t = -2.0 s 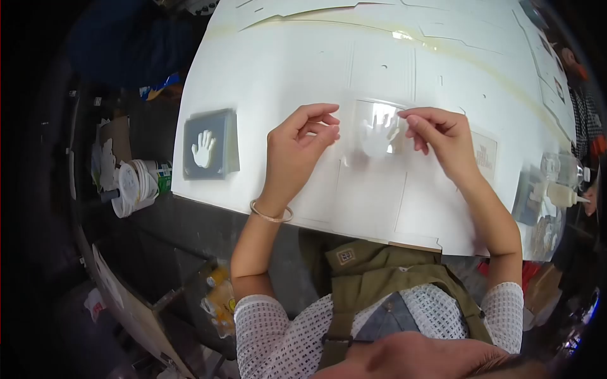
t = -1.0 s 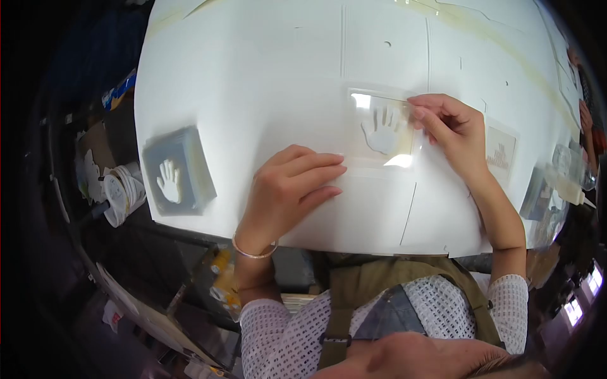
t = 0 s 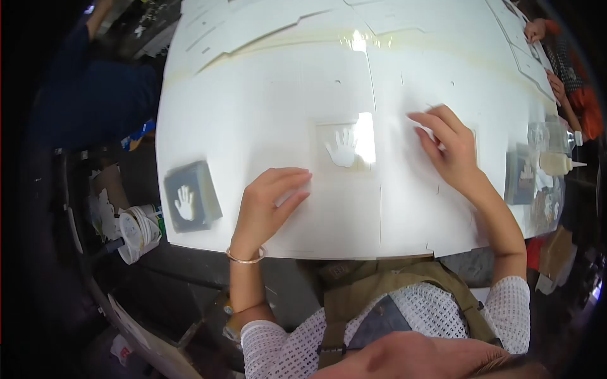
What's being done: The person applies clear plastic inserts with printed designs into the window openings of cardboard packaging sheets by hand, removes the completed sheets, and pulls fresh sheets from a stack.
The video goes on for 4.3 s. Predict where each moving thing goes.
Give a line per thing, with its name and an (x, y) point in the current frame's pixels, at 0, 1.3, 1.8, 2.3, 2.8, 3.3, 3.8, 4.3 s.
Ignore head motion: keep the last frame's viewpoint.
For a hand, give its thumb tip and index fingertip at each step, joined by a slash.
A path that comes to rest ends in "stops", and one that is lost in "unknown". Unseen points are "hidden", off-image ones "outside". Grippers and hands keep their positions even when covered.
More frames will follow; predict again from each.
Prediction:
white die-cut cardboard sheet: (251, 21) outside (416, 178) (397, 165) stops
clear lettered insert: hidden hidden hidden hidden (526, 181) (520, 177) (525, 172) (482, 155)
left hand: (305, 193)/(307, 179) (168, 107)/(184, 81) (234, 155)/(241, 145) (250, 157)/(240, 147) (248, 158)/(240, 149) (230, 162)/(227, 153) (212, 169)/(209, 160) (281, 161)/(284, 148)
right hand: (425, 130)/(416, 117) (531, 136)/(499, 123) (504, 224)/(506, 197) (486, 224)/(488, 201) (500, 217)/(502, 197) (533, 170)/(535, 166) (541, 174)/(541, 178) (499, 158)/(496, 154)

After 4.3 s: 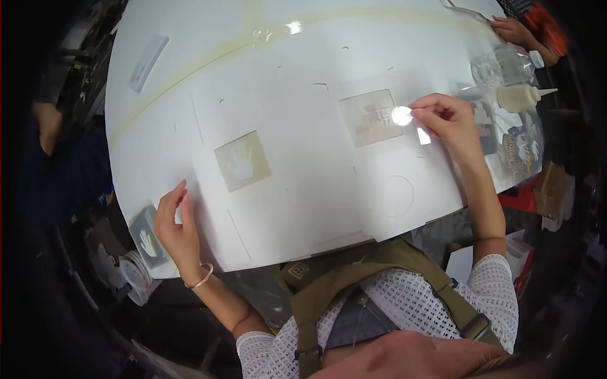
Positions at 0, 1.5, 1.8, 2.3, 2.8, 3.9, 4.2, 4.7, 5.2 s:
clear lettered insert: (391, 118) (372, 116) stops
clear handprint insert: (148, 243) (148, 243) (148, 243) (151, 238) (146, 246) (250, 161) (247, 161) stops
left hand: (185, 196)/(184, 184) (183, 217)/(180, 205) (137, 244)/(126, 239) (143, 241)/(136, 241) (130, 260)/(129, 259) (212, 210)/(207, 200) (222, 212)/(218, 202) (226, 214)/(221, 204) (151, 138)/(160, 123)
right hand: (421, 113)/(417, 109) (403, 117)/(401, 99) (416, 106)/(409, 95) (430, 121)/(424, 112) (354, 164)/(340, 154) (260, 128)/(257, 126) (261, 128)/(254, 127) (261, 131)/(252, 121) (377, 90)/(371, 86)

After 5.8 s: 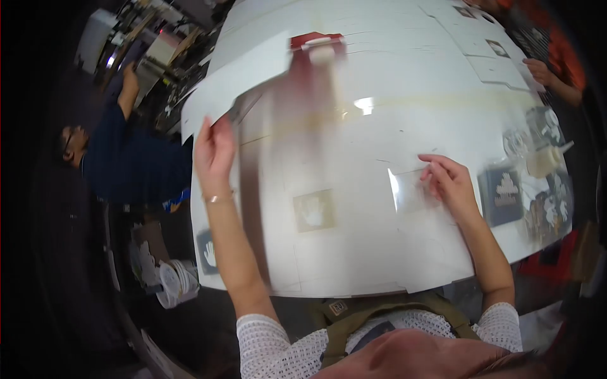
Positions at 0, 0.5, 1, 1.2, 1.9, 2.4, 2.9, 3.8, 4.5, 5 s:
white die-cut cardboard sheet: (251, 62) (362, 191) (363, 212) stops
clear lettered insert: (504, 192) (504, 192) (504, 192) (504, 192) (504, 192) (502, 192) (510, 183) (421, 192) stops
left hand: (205, 120)/(212, 108) (214, 209)/(225, 201) (251, 215)/(251, 214) (253, 212)/(250, 209) (253, 215)/(246, 211) (252, 215)/(247, 210) (251, 217)/(247, 212) (202, 241)/(191, 238) (200, 241)/(196, 241) (200, 241)/(191, 243)
right hand: (435, 163)/(422, 161) (488, 168)/(473, 174) (454, 229)/(455, 208) (449, 230)/(451, 209) (453, 227)/(456, 206) (503, 195)/(507, 176) (522, 180)/(525, 186) (443, 187)/(442, 184) (440, 189)/(440, 186) (442, 192)/(443, 189)

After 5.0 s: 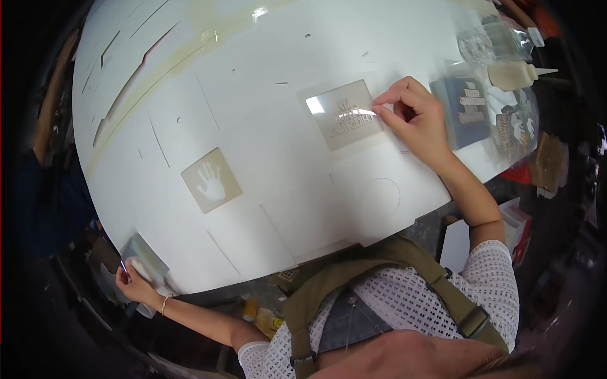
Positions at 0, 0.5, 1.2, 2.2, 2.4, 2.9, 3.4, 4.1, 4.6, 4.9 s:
clear handprint insert: (138, 264) (131, 272) (206, 195) (211, 182) stops
white die-cut cardboard sheet: (121, 62) (121, 62) (121, 62) (121, 62) (121, 62) (121, 62) (109, 47) (273, 159) (285, 161) (280, 162)
left hand: (127, 262)/(122, 267) (115, 285)/(115, 285) (167, 248)/(152, 237) (208, 240)/(197, 227) (208, 240)/(197, 229) (112, 171)/(120, 152) (101, 86)/(104, 76) (117, 243)/(120, 228) (150, 211)/(146, 200) (147, 215)/(140, 205)
right hand: (383, 111)/(385, 107) (388, 129)/(381, 116) (218, 170)/(215, 165) (226, 160)/(220, 155) (225, 163)/(214, 154) (333, 103)/(313, 93) (371, 93)/(358, 82) (460, 145)/(439, 121) (413, 172)/(410, 152) (413, 169)/(412, 145)

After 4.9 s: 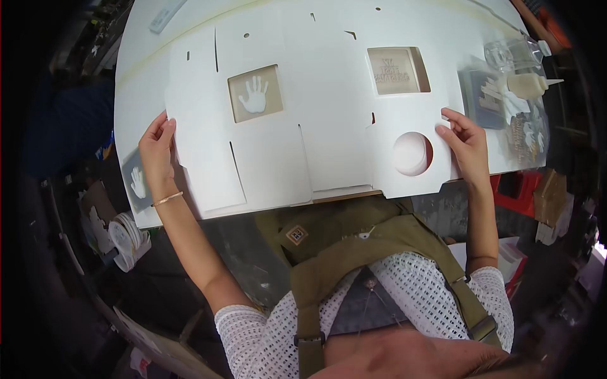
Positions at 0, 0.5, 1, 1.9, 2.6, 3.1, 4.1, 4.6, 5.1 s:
clear lettered insert: (488, 97) (488, 97) (490, 100) (507, 82) (399, 78) (395, 77) (392, 72) stops
clear handprint insert: (138, 182) (138, 182) (138, 182) (138, 182) (135, 180) (132, 179) (255, 121) (256, 95) (257, 95)
left hand: (173, 119)/(169, 111) (176, 117)/(173, 111) (175, 117)/(170, 110) (125, 174)/(116, 174) (125, 173)/(119, 179) (119, 180)/(112, 181) (218, 121)/(213, 118) (207, 151)/(205, 139) (226, 157)/(222, 141)
right hand: (441, 129)/(441, 111) (435, 131)/(436, 113) (513, 101)/(517, 96) (529, 82)/(526, 78) (426, 75)/(422, 73) (427, 77)/(423, 73) (312, 118)/(291, 104) (278, 67)/(275, 67) (277, 69)/(276, 67)

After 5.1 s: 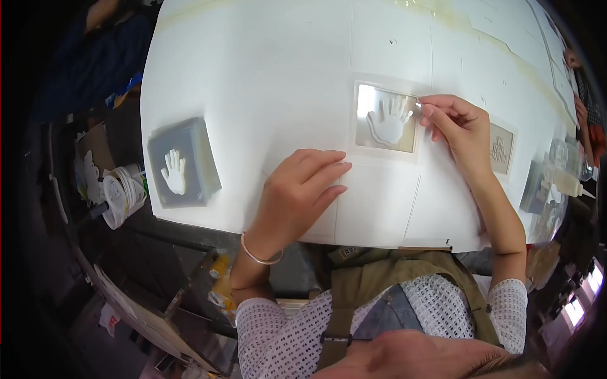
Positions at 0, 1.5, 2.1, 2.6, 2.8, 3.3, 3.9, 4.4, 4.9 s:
left hand: (339, 186)/(344, 167) (292, 261)/(288, 250) (274, 218)/(273, 214) (270, 219)/(266, 214) (313, 202)/(308, 197) (307, 256)/(304, 248) (262, 269)/(268, 256) (327, 255)/(324, 245) outside
right hand: (429, 107)/(422, 100) (536, 226)/(536, 217) (429, 246)/(423, 242) (410, 308)/(404, 305) (397, 294)/(392, 289) (409, 257)/(405, 250) (386, 269)/(382, 261) (428, 227)/(428, 220) (432, 200)/(431, 196)

